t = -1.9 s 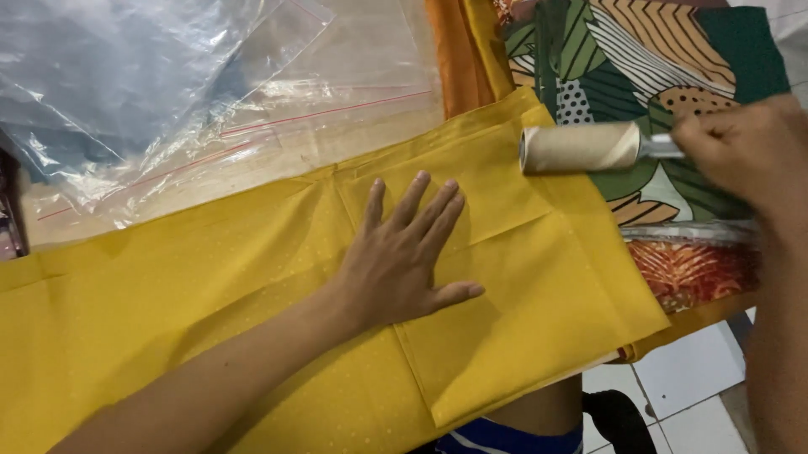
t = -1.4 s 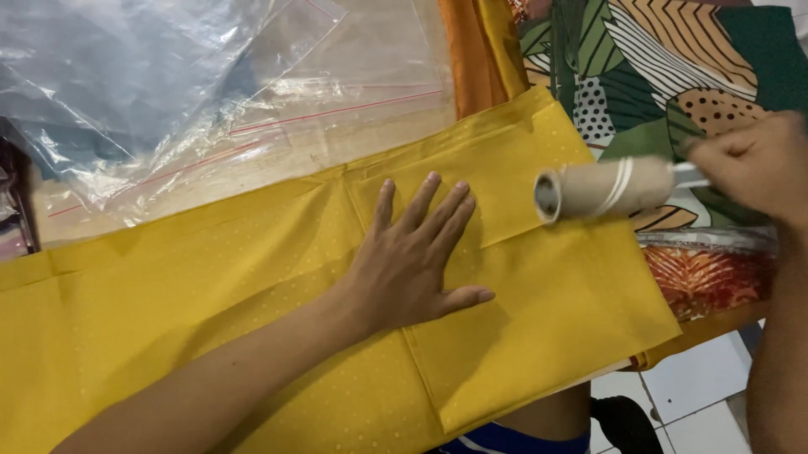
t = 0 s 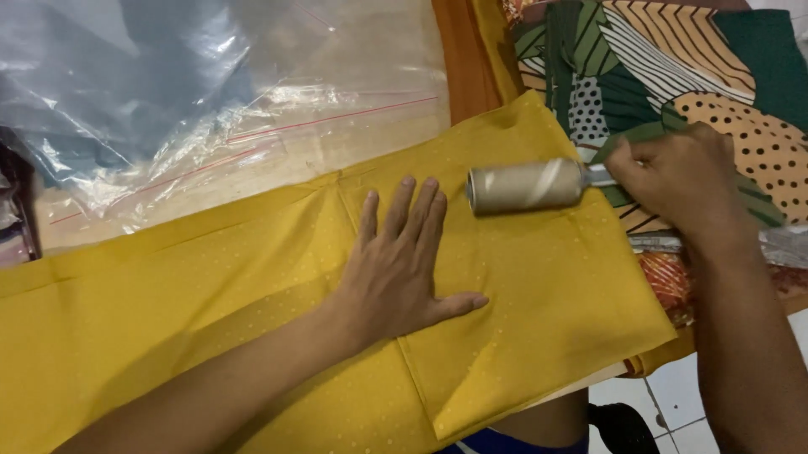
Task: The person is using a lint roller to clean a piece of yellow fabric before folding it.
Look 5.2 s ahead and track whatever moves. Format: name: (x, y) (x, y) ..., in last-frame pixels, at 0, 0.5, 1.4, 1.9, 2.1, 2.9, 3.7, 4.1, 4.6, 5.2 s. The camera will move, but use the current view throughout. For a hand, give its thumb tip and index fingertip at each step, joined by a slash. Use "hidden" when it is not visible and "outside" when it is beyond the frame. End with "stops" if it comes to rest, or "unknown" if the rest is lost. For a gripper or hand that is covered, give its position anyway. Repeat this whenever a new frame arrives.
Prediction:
lint roller: (548, 183) (548, 119) (558, 116) (542, 216) (519, 219) (447, 251) (537, 219) (577, 117) (586, 169) (602, 116)
left hand: (483, 299)/(435, 195) (479, 297)/(433, 196) (476, 309)/(429, 193) (462, 292)/(418, 185) (467, 292)/(420, 184) (382, 283)/(368, 170) (458, 263)/(436, 186) stops
right hand: (625, 143)/(637, 172) (634, 113)/(656, 150) (632, 126)/(655, 164) (573, 279)/(588, 281) (539, 285)/(555, 275) (475, 338)/(491, 293) (616, 290)/(615, 247) (650, 134)/(677, 122) (662, 165)/(669, 166) (678, 137)/(685, 128)

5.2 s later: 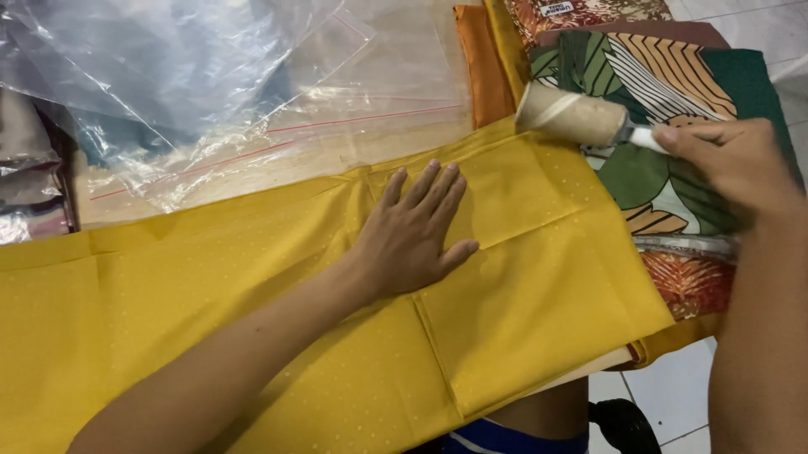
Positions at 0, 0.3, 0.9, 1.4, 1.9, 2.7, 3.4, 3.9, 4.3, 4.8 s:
lint roller: (598, 122) (599, 164) (601, 171) (545, 171) (483, 198) (495, 229) (459, 288) (471, 283) (506, 285) (486, 293)
left hand: (472, 244)/(455, 178) (472, 244)/(456, 176) (470, 244)/(454, 175) (415, 189)/(411, 150) (372, 164)/(367, 154) (389, 207)/(400, 194) (388, 211)/(399, 198) stops
right hand: (665, 140)/(671, 133) (664, 171)/(669, 182) (666, 182)/(668, 197) (615, 208)/(613, 239) (528, 258)/(543, 259) (527, 323)/(553, 273) (516, 375)/(539, 338) (502, 372)/(528, 349) (547, 383)/(584, 356) (526, 381)/(554, 355)

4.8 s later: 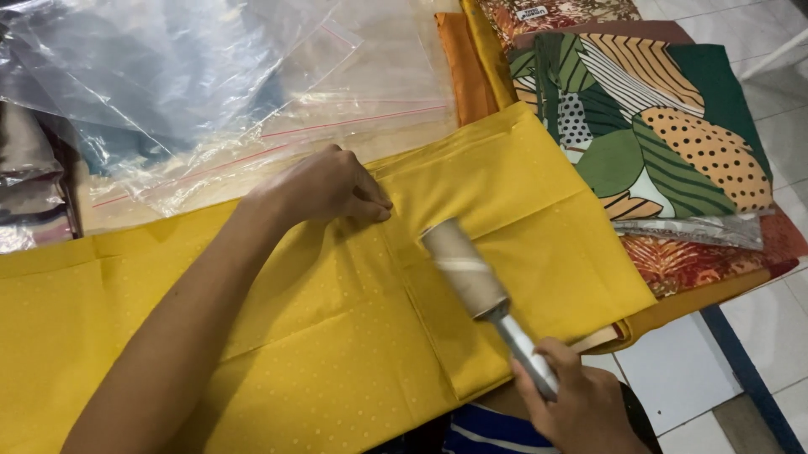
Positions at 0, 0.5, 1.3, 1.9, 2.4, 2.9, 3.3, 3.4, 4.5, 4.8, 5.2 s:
lint roller: (480, 291) (549, 212) (565, 204) (590, 234) (595, 257) (561, 290) (544, 308) (539, 310) (589, 288) (629, 281) (629, 297)
left hand: (380, 216)/(386, 205) (472, 241)/(416, 223) (485, 287)/(482, 218) (486, 287)/(482, 218) (485, 287)/(482, 219) (486, 288)/(482, 219) (473, 272)/(478, 212) (470, 267)/(479, 213) (470, 264)/(471, 207) stops
right hand: (523, 375)/(548, 347) (584, 279)/(596, 247) (591, 272)/(604, 229) (617, 310)/(634, 269) (624, 334)/(640, 294) (589, 372)/(605, 332) (575, 383)/(584, 346) (574, 385)/(582, 348) (625, 365)/(633, 324) (651, 365)/(665, 324) (659, 382)/(670, 338)

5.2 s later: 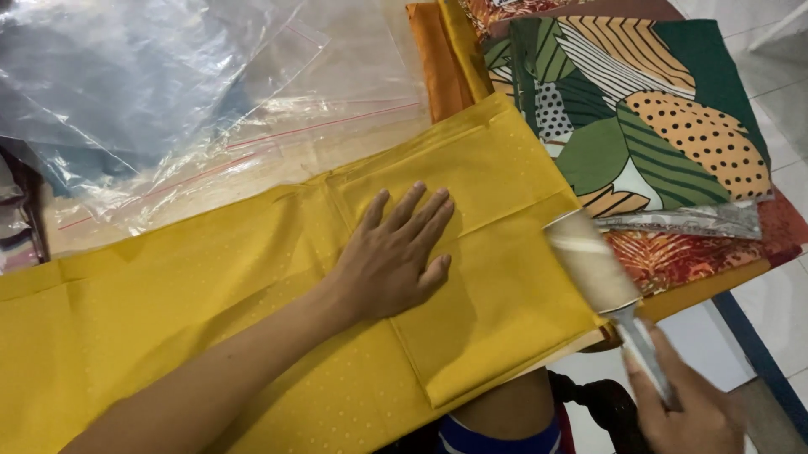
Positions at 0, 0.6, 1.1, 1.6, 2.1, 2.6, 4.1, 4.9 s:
lint roller: (610, 289) (625, 282) (621, 288) (640, 279) (640, 111) (632, 112) stops
yellow dotted fabric: (303, 304) (303, 304) (303, 304) (303, 304) (303, 306) (302, 306) (286, 340) outside
left hand: (444, 261)/(444, 200) (449, 266)/(444, 201) (449, 267)/(443, 201) (450, 266)/(445, 200) (539, 210)/(563, 172) (501, 142)/(519, 115) (470, 6)/(465, 8) unknown
right hand: (641, 374)/(653, 329) (649, 367)/(669, 326) (649, 369)/(668, 335) (664, 357)/(681, 306) (639, 184)/(661, 170) (631, 215)/(677, 177) (645, 322)/(663, 311) (436, 363)/(445, 327)

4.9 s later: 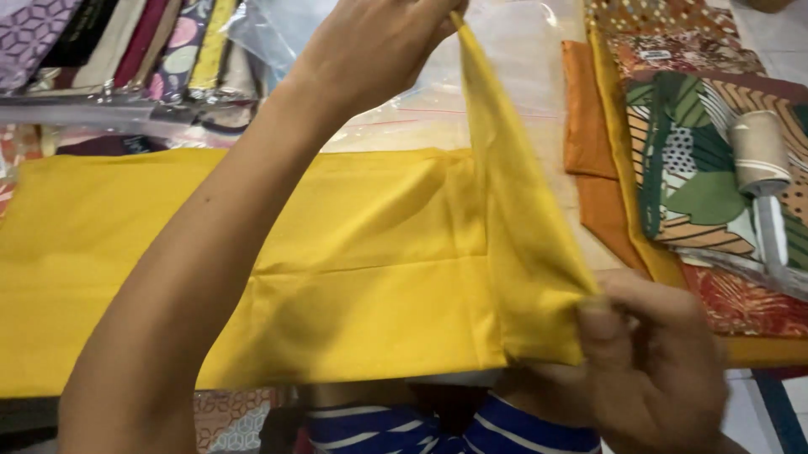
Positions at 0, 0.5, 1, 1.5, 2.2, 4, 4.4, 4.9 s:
lint roller: (763, 174) (763, 174) hidden hidden hidden (687, 162) (446, 240) (480, 166)
yellow dotted fabric: (303, 265) (234, 264) (236, 268) (236, 273) (240, 274) (232, 269) stops
right hand: (591, 317)/(607, 291) (341, 346)/(340, 322) (412, 311)/(414, 285) (444, 289)/(453, 256) (443, 266)/(482, 270) (704, 209)/(697, 223) (493, 283)/(490, 255) (520, 206)/(523, 183)

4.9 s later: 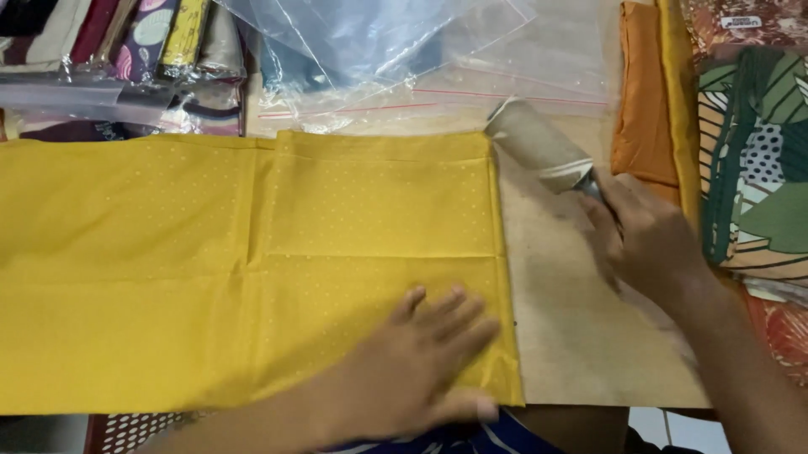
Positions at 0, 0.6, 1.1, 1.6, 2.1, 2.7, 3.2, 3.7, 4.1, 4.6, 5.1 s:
lint roller: (561, 163) (550, 153) (531, 147) (502, 221) (483, 286) (488, 301) (489, 316) (476, 288) (501, 277) (499, 271) (512, 68)
left hand: (488, 408)/(495, 321) (406, 200)/(391, 149) (400, 197)/(390, 147) (397, 196)/(390, 146) (393, 195)/(389, 145) (393, 194)/(388, 145) (389, 195)/(367, 143) (286, 250)/(250, 280) (279, 249)/(260, 258) (246, 248)/(232, 253) (484, 416)/(468, 358)
right hand: (591, 199)/(598, 170) (577, 190)/(590, 159) (553, 177)/(571, 161) (540, 253)/(552, 226) (525, 297)/(545, 301) (537, 295)/(561, 307) (500, 379)/(543, 342) (500, 340)/(530, 367) (512, 335)/(532, 360) (509, 327)/(533, 357) (486, 144)/(509, 160)

